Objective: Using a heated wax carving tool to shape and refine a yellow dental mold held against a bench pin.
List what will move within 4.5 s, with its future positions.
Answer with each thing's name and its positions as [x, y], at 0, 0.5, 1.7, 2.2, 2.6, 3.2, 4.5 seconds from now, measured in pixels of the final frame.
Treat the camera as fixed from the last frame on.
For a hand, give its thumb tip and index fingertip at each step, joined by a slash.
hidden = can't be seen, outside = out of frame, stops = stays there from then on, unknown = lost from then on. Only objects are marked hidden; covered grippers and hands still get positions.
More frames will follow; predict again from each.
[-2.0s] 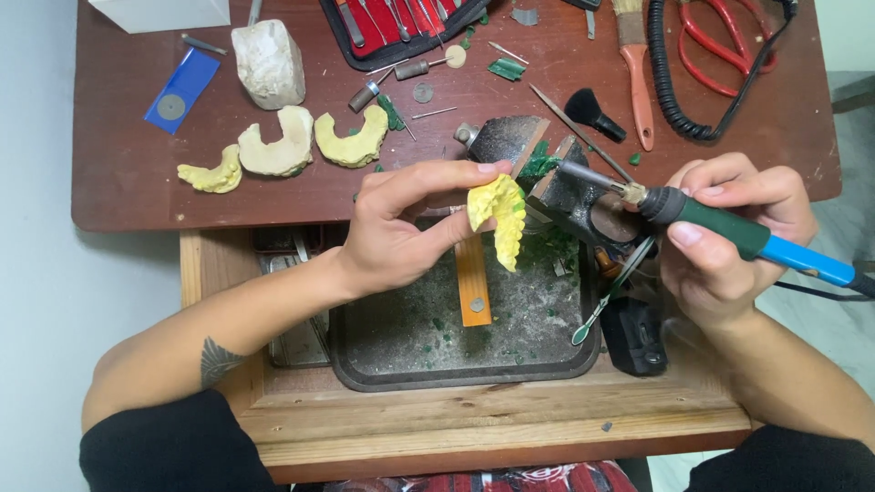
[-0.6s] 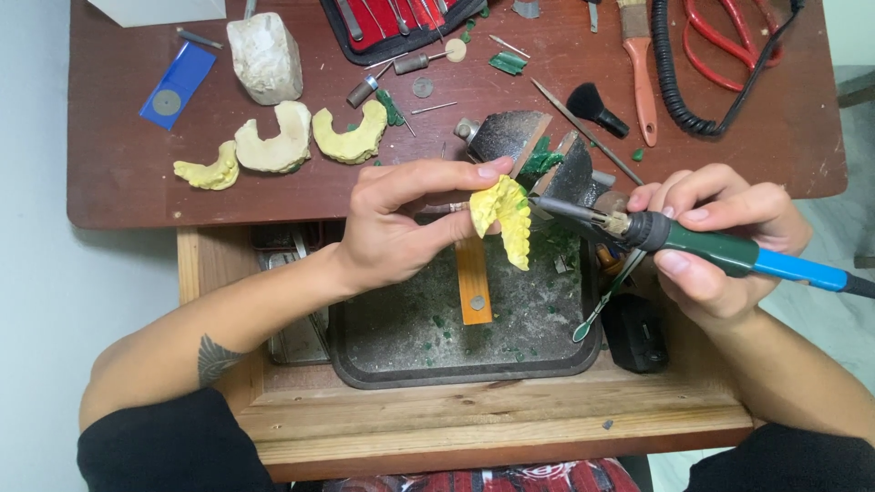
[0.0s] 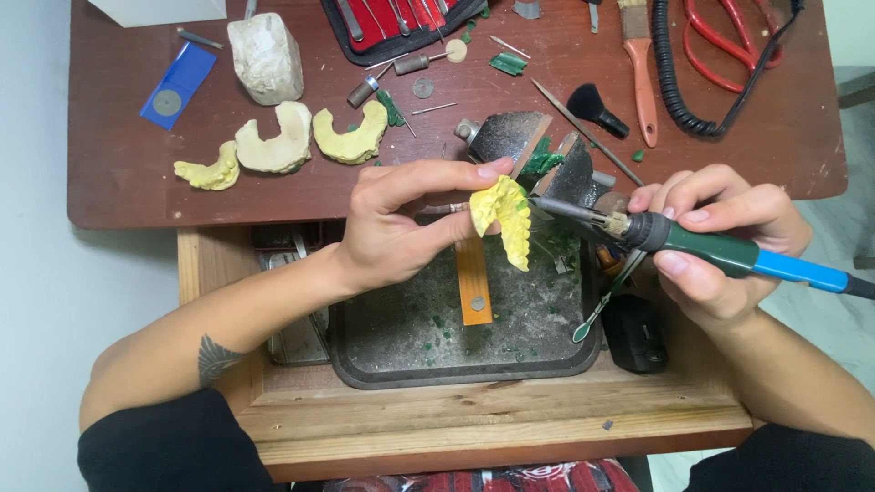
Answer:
green and blue heated wax tool: [708, 247] [710, 248] [708, 248] [708, 247] [709, 249] [729, 232] [724, 222]
right hand: [664, 254]/[700, 226] [666, 254]/[703, 228] [666, 254]/[701, 229] [665, 253]/[702, 227] [667, 254]/[702, 229] [692, 240]/[726, 211] [682, 222]/[718, 201]

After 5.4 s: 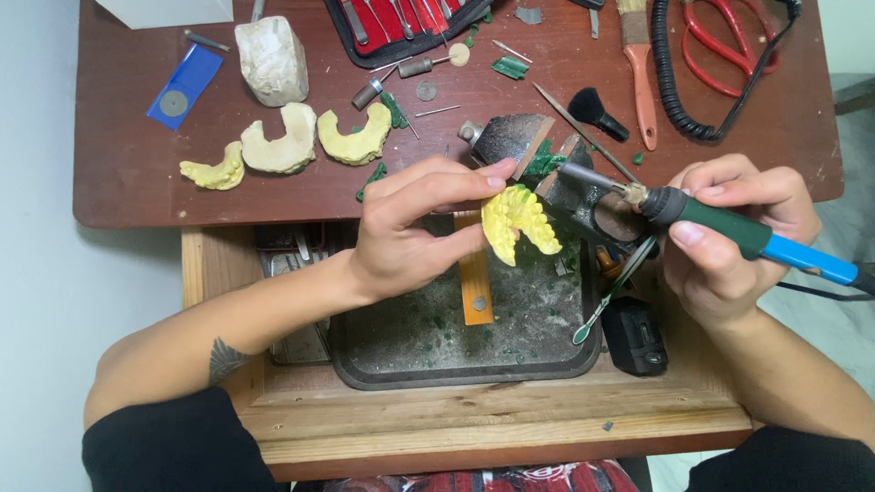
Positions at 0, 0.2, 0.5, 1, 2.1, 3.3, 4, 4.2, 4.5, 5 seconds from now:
green and blue heated wax tool: [719, 223] [726, 229] [706, 244] stops
right hand: [679, 222]/[714, 201] [687, 229]/[723, 204] [663, 252]/[699, 221] stops

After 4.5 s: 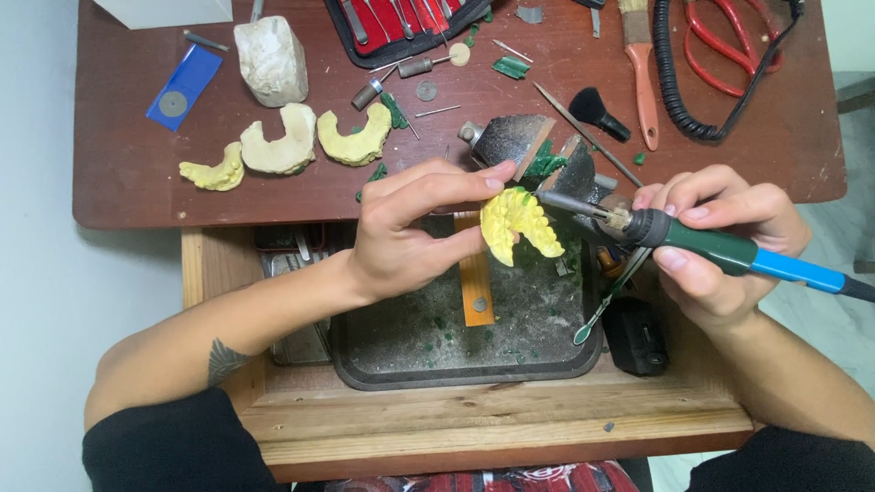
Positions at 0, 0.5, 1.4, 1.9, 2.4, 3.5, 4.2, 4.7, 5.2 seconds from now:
green and blue heated wax tool: [706, 245] [706, 242] [709, 244] [710, 245] [710, 242] [736, 225] [728, 223] [727, 224] [721, 244]
right hand: [662, 249]/[699, 224] [664, 249]/[701, 221] [665, 248]/[702, 223] [666, 249]/[702, 223] [667, 247]/[703, 220] [701, 223]/[732, 199] [693, 223]/[726, 199] [690, 223]/[726, 202] [678, 247]/[714, 221]

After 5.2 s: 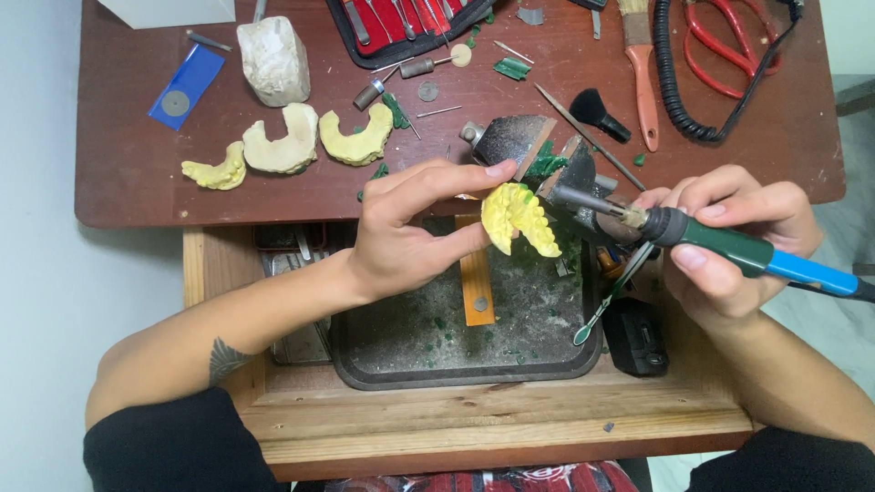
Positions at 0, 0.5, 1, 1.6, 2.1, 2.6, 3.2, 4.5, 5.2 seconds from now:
right hand: [678, 246]/[714, 221] [665, 255]/[702, 228] [666, 254]/[699, 226] [666, 255]/[702, 228] [664, 255]/[698, 228] [664, 255]/[701, 227] [669, 253]/[703, 229] [687, 223]/[723, 204] [690, 226]/[726, 204]

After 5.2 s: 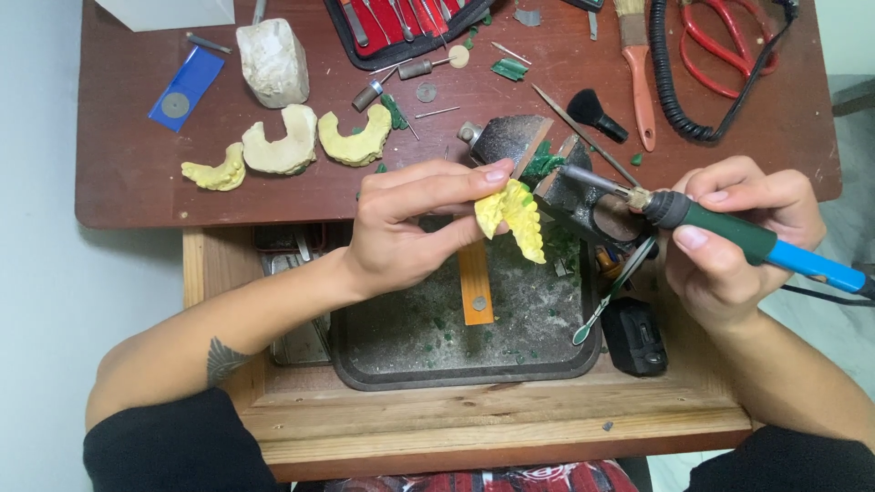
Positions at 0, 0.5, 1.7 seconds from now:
green and blue heated wax tool: [723, 228] [711, 248] [708, 247]
right hand: [686, 225]/[722, 203] [669, 254]/[703, 226] [666, 252]/[699, 225]

